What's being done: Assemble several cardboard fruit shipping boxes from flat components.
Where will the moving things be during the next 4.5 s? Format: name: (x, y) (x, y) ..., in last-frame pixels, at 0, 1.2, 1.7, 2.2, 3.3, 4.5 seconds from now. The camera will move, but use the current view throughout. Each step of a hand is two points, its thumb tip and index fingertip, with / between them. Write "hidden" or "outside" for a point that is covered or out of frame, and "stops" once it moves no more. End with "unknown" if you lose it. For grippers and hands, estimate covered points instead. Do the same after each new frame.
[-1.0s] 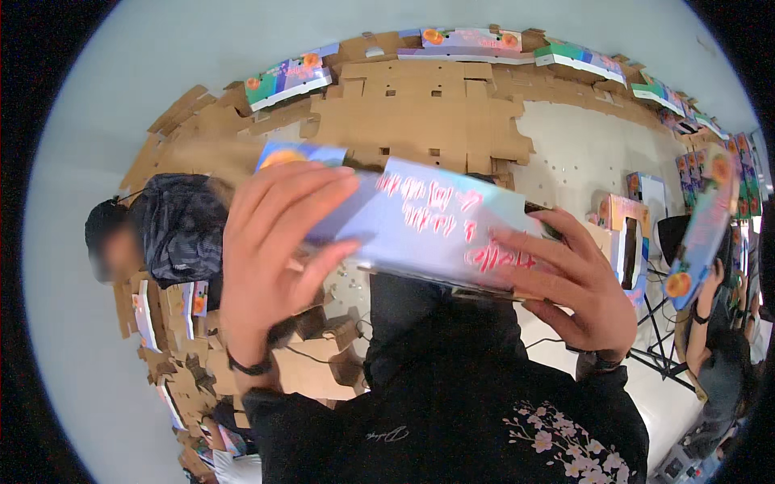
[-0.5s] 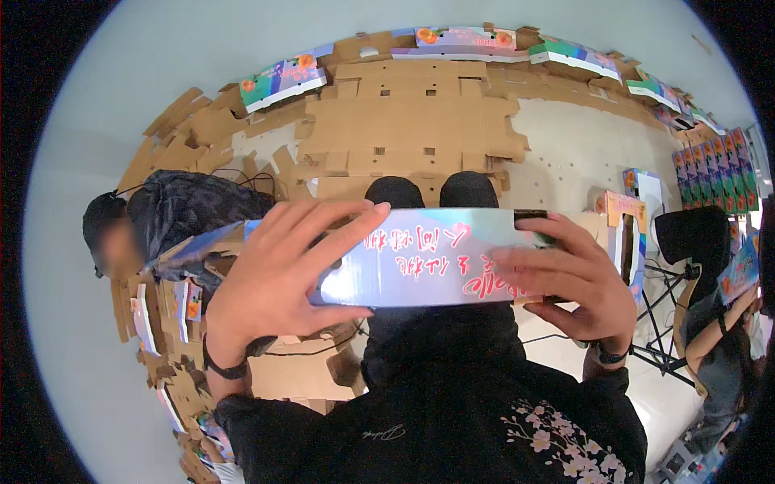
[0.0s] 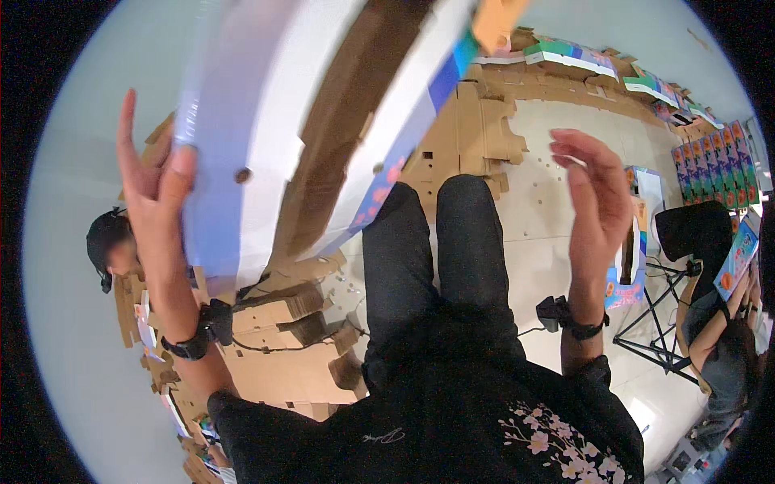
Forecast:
colorful printed cardboard fruit box: (325, 136) (402, 194) (404, 193) (408, 181) (417, 180) (432, 231)
left hand: (194, 147)/(159, 102) (390, 224)/(361, 180) (391, 256)/(402, 217) (359, 281)/(329, 253) (397, 275)/(358, 236) (365, 359)/(369, 318)
right hand: (571, 171)/(572, 136) (496, 199)/(509, 164) (485, 245)/(480, 204) (513, 263)/(537, 236) (493, 266)/(509, 237) (505, 354)/(510, 296)

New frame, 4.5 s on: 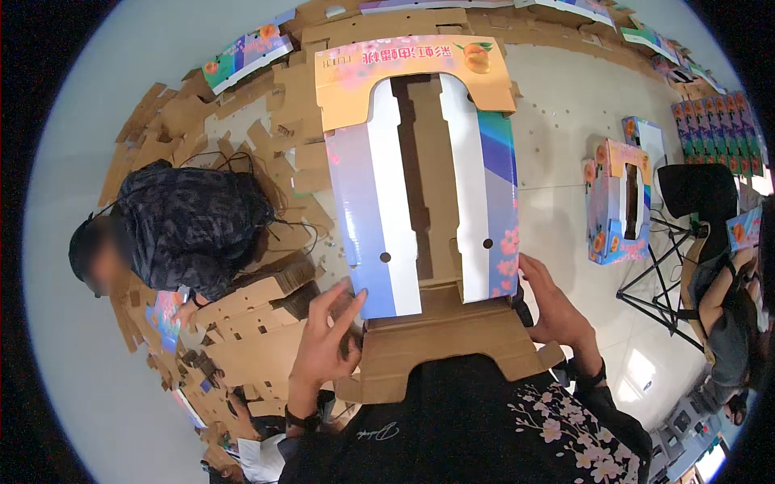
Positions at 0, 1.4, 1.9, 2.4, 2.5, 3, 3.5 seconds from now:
colorful printed cardboard fruit box: (426, 194) (424, 160) (432, 159) (576, 129) (601, 155) (635, 172) (616, 152)
left hand: (363, 337)/(362, 294) (362, 243)/(354, 210) (405, 254)/(365, 209) (482, 249)/(486, 214) (439, 220)/(443, 205) (409, 214)/(411, 206) (406, 214)/(410, 206)
right hand: (514, 321)/(516, 257) (520, 211)/(524, 189) (533, 213)/(553, 189) (565, 206)/(604, 182) (590, 209)/(622, 193) (609, 194)/(627, 182) (476, 156)/(488, 146)

